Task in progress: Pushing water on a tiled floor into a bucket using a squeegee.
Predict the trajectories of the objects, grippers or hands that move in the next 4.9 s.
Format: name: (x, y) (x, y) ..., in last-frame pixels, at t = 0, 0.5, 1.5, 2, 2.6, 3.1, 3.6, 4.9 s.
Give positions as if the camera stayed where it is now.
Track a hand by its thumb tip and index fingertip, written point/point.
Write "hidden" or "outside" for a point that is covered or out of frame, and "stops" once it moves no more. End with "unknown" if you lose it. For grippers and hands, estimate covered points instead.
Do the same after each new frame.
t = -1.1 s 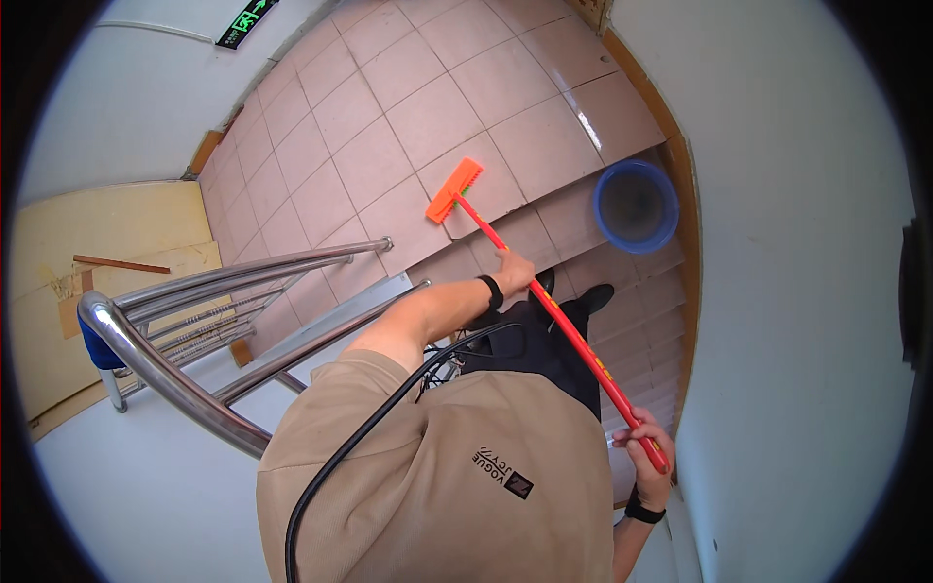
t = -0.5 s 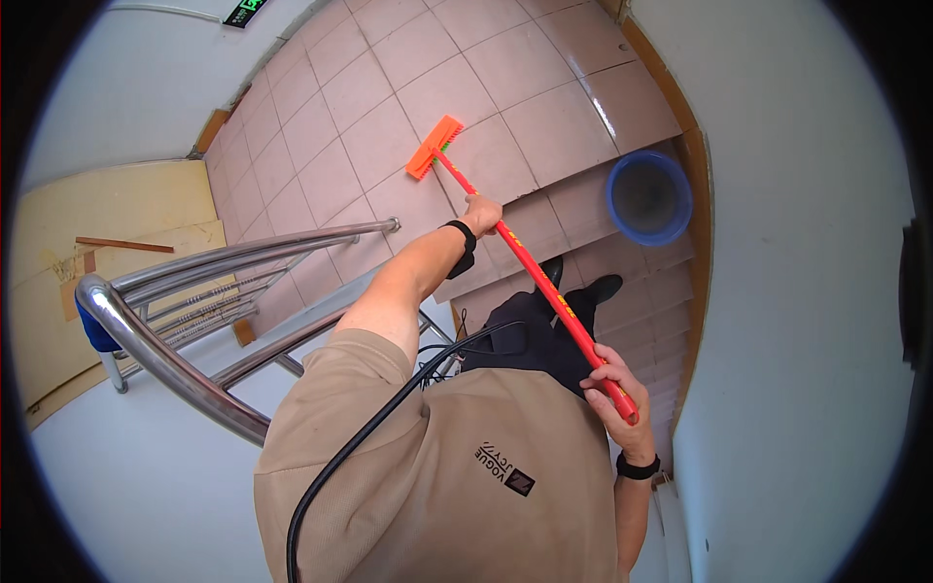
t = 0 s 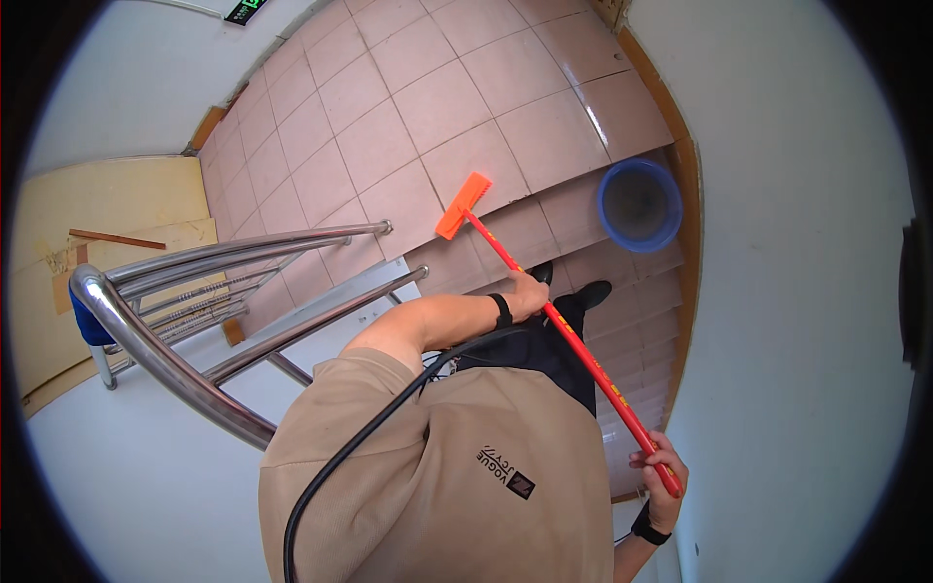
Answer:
orange squeegee brush with red handle: (557, 319) (531, 292) (544, 310) (514, 269) (517, 295) (521, 298) (533, 311) (466, 294)
left hand: (543, 281)/(516, 274) (512, 270)/(507, 269) (532, 277)/(505, 269) (497, 233)/(479, 230) (492, 250)/(470, 243) (496, 254)/(477, 251) (496, 244)/(482, 242) (449, 223)/(443, 221)
right hand: (644, 466)/(648, 457) (615, 434)/(617, 423) (638, 457)/(641, 443) (596, 407)/(598, 388) (595, 434)/(598, 412) (605, 432)/(609, 412) (606, 434)/(609, 426) (505, 419)/(510, 421)

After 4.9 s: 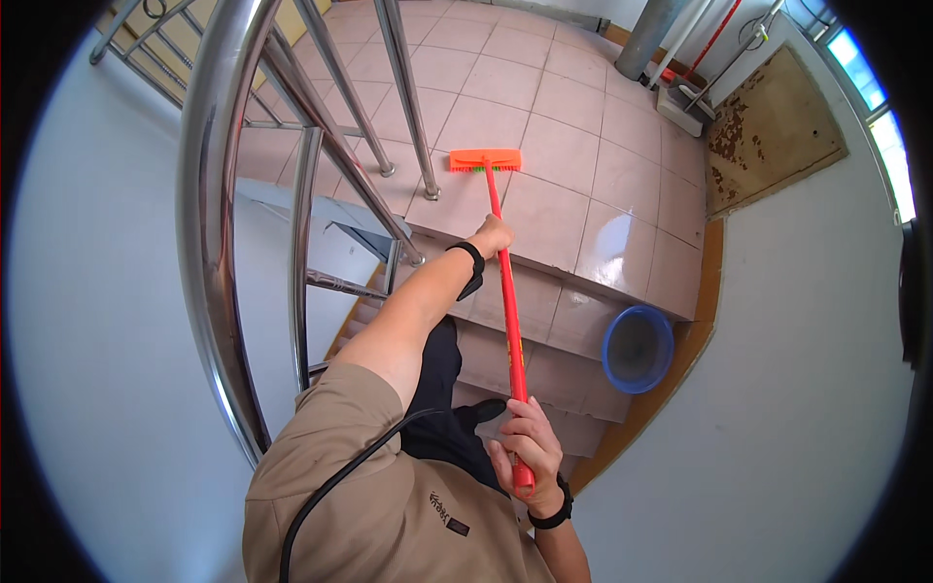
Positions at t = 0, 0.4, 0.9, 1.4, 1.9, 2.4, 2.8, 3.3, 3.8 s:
orange squeegee brush with red handle: (509, 296) (528, 346) (545, 349) (555, 272) (563, 341) (551, 325) (556, 287) (555, 388) (542, 333)
left hand: (511, 235)/(503, 230) (520, 277)/(512, 272) (537, 283)/(537, 282) (546, 236)/(546, 241) (554, 290)/(550, 300) (547, 277)/(540, 287) (548, 245)/(544, 245) (548, 331)/(539, 336) (538, 285)/(529, 289)
right hand: (498, 442)/(508, 447) (529, 511)/(540, 514) (563, 507)/(569, 509) (583, 387)/(585, 395) (603, 482)/(603, 484) (573, 458)/(577, 466) (586, 401)/(585, 407) (577, 530)/(582, 530) (566, 464)/(570, 470)

